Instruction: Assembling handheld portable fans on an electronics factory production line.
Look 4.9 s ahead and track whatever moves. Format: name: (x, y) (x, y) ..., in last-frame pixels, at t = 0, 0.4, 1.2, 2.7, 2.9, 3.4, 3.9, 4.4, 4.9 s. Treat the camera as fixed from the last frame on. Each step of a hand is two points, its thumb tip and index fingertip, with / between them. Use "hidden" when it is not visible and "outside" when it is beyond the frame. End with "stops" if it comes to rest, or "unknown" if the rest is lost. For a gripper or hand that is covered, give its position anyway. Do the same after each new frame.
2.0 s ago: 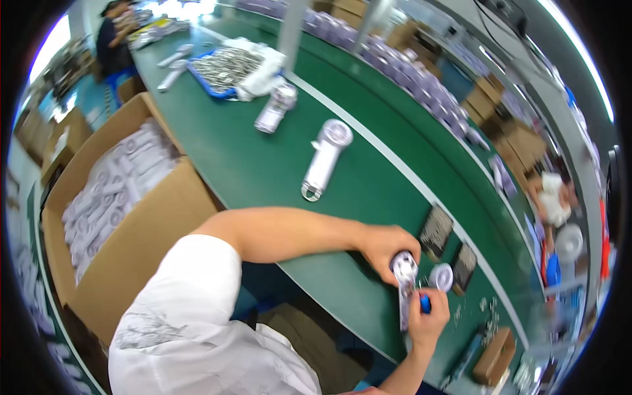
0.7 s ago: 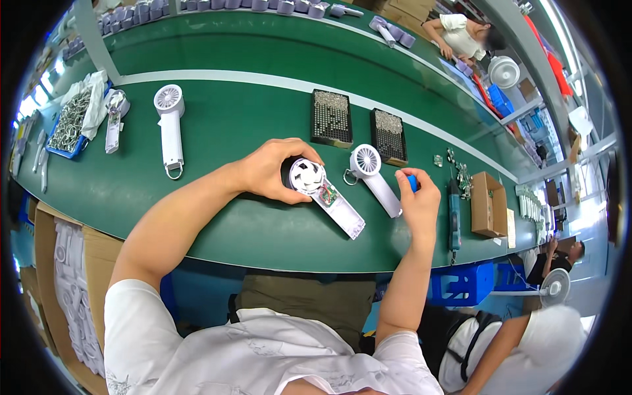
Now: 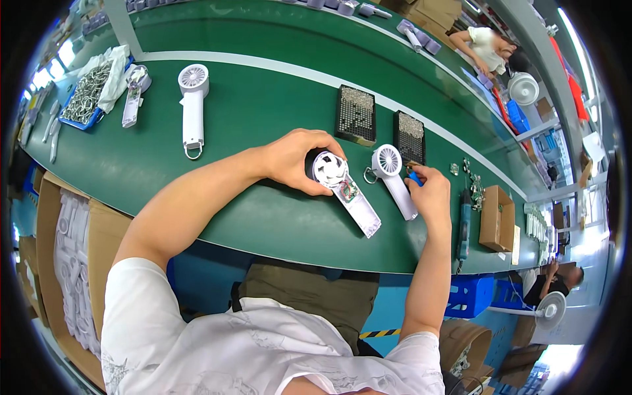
white fan handle shell with ring: (354, 200) (353, 198) (346, 192) (348, 190) (348, 188) (347, 190) (349, 184) (357, 186) (347, 183)
purple fan head with white blades: (328, 168) (328, 168) (330, 168) (333, 167) (333, 167) (334, 166) (335, 164) (344, 166) (334, 163)
left hand: (324, 191)/(340, 159) (324, 191)/(342, 159) (325, 190)/(341, 158) (329, 191)/(342, 160) (330, 191)/(342, 159) (330, 191)/(341, 158) (332, 191)/(341, 158) (341, 193)/(348, 160) (331, 188)/(340, 158)
right hand: (409, 180)/(415, 168) (381, 191)/(383, 187) (350, 199)/(356, 199) (355, 195)/(360, 196) (356, 193)/(362, 195) (359, 190)/(365, 190) (355, 192)/(358, 189) (363, 191)/(369, 191) (353, 186)/(360, 185)

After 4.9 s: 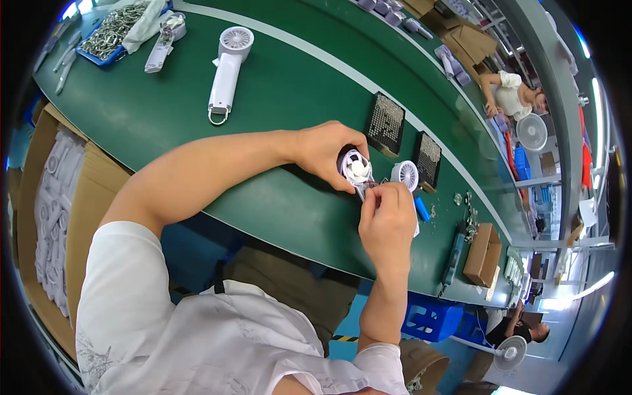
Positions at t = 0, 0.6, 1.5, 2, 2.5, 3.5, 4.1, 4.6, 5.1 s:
white fan handle shell with ring: (363, 189) (366, 190) (367, 190) (367, 190) (366, 189) (379, 201) (383, 197) (390, 200) (388, 167)
purple fan head with white blades: (354, 166) (356, 166) (358, 166) (359, 166) (358, 166) (351, 163) (353, 151) (348, 147) (351, 151)
small green circuit board: hidden hidden hidden hidden hidden (379, 195) (382, 194) (391, 205) hidden
left hand: (347, 190)/(361, 162) (348, 188)/(362, 161) (349, 188)/(363, 160) (349, 189)/(363, 161) (348, 188)/(363, 160) (341, 187)/(374, 149) (346, 172)/(375, 135) (344, 166)/(372, 134) (344, 174)/(373, 136)
right hand: (369, 193)/(377, 194) (372, 192)/(380, 192) (374, 192)/(380, 191) (373, 192)/(378, 193) (372, 186)/(381, 184) (368, 208)/(390, 187) (367, 204)/(392, 182) (379, 209)/(403, 192) (362, 174)/(382, 168)

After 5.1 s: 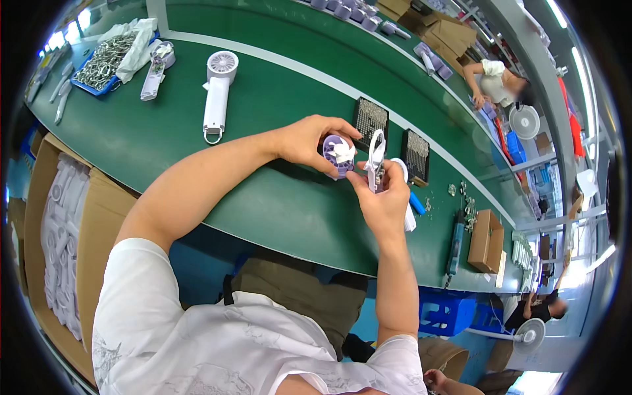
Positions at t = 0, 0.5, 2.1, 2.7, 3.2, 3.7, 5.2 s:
white fan handle shell with ring: (375, 166) (390, 168) (362, 173) (369, 170) (365, 170) (359, 168) (356, 164)
purple fan head with white blades: (339, 155) (336, 153) (330, 150) (333, 143) (337, 150) (326, 146) (314, 123)
left hand: (334, 177)/(358, 139) (329, 172)/(350, 145) (324, 164)/(354, 133) (333, 166)/(357, 125) (329, 169)/(365, 133) (319, 164)/(350, 137) (350, 157)/(346, 155)
right hand: (352, 176)/(370, 168) (360, 165)/(374, 152) (343, 173)/(345, 162) (350, 167)/(353, 150) (356, 150)/(346, 149) (342, 156)/(341, 150) (337, 173)/(358, 143)

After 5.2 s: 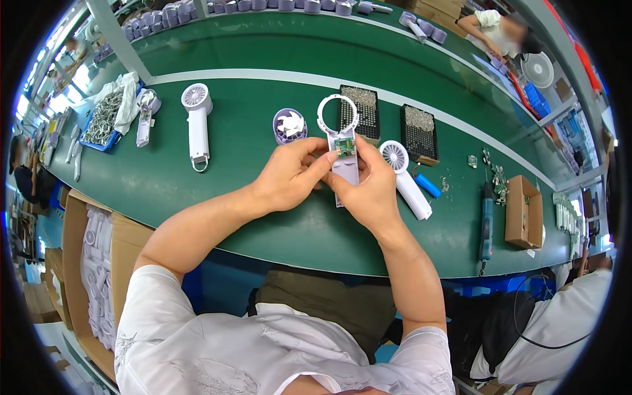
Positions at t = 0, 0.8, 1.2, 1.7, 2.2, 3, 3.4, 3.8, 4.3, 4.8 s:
white fan handle shell with ring: (344, 158) (326, 164) (324, 160) (335, 165) (331, 152) (337, 159) (338, 166) (342, 168) stops
small green circuit board: (345, 147) (327, 147) (328, 146) (340, 156) (334, 142) (340, 150) (342, 158) (347, 162) stops
teal electric screwdriver: (487, 223) (487, 223) (487, 223) (487, 219) (519, 178) (456, 139) (466, 166) (448, 207) (442, 207) (439, 206)
left hand: (331, 153)/(332, 151) (326, 154)/(336, 149) (330, 159)/(341, 145) (343, 174)/(347, 164) (341, 161)/(346, 149) (347, 170)/(354, 156) (346, 176)/(359, 157) (348, 180)/(361, 160) stops
right hand: (326, 172)/(341, 136) (436, 156)/(435, 139) (501, 225)/(497, 203) (487, 213)/(492, 203) (520, 137)/(519, 135) (503, 152)/(435, 98) (514, 208)/(458, 123) (458, 208)/(434, 180) (454, 220)/(431, 176) (451, 216)/(425, 175)

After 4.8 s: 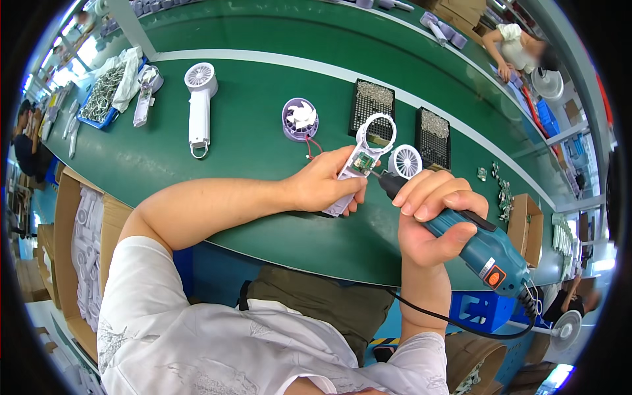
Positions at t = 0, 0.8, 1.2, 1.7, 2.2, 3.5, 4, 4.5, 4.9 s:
white fan handle shell with ring: (357, 169) (356, 171) (359, 170) (352, 162) (342, 153) (458, 167) (363, 171) (333, 164) (337, 173)
small green circuit board: (363, 163) (362, 166) (365, 165) (357, 154) (345, 142) hidden (372, 161) (338, 154) (344, 162)
teal electric screwdriver: (464, 235) (457, 242) (462, 240) (475, 225) (482, 208) (478, 247) (482, 233) (487, 235) (487, 235)
left hand: (362, 182)/(377, 164) (363, 185)/(377, 167) (362, 183)/(377, 165) (363, 175)/(373, 154) (364, 169)/(365, 142) (456, 187)/(453, 178) (370, 144)/(388, 164) (326, 131)/(358, 156) (333, 141)/(355, 163)
right hand: (471, 245)/(451, 197) (456, 244)/(434, 206) (456, 243)/(441, 202) (499, 233)/(474, 195) (500, 193)/(478, 176) (481, 246)/(483, 229) (490, 235)/(486, 216) (377, 166)/(385, 150) (343, 179)/(353, 153)

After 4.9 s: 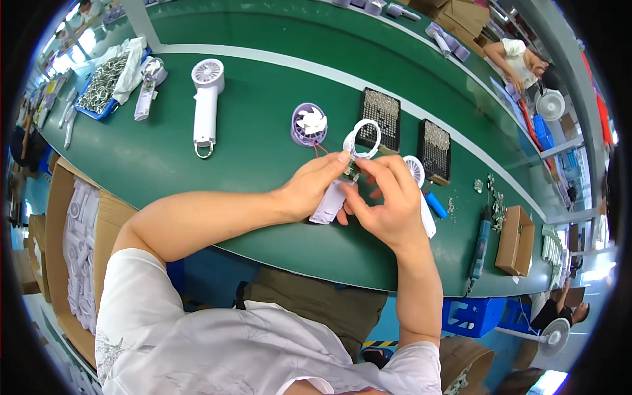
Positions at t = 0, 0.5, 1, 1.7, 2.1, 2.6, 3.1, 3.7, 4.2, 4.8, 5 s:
white fan handle shell with ring: (344, 180) (345, 183) (343, 180) (344, 183) (343, 186) (342, 188) (342, 185) (319, 188) (301, 184) stops
small green circuit board: (352, 170) (355, 173) (396, 164) (401, 160) (405, 161) (403, 164) (397, 156) (359, 155) (347, 150) stops
left hand: (343, 149)/(361, 171) (344, 152)/(362, 177) (341, 147)/(365, 177) (343, 148)/(356, 190) (343, 179)/(361, 179) (344, 185)/(356, 189) (345, 183)/(351, 184) (315, 184)/(315, 179) (305, 181)/(303, 174) (301, 181)/(301, 165) (299, 179)/(300, 166)
right hand: (350, 186)/(363, 162) (354, 186)/(367, 163) (404, 173)/(388, 152) (412, 166)/(395, 142) (414, 167)/(400, 143) (409, 171)/(399, 144) (402, 161)/(391, 141) (351, 164)/(350, 145) (342, 163)/(344, 145) stops

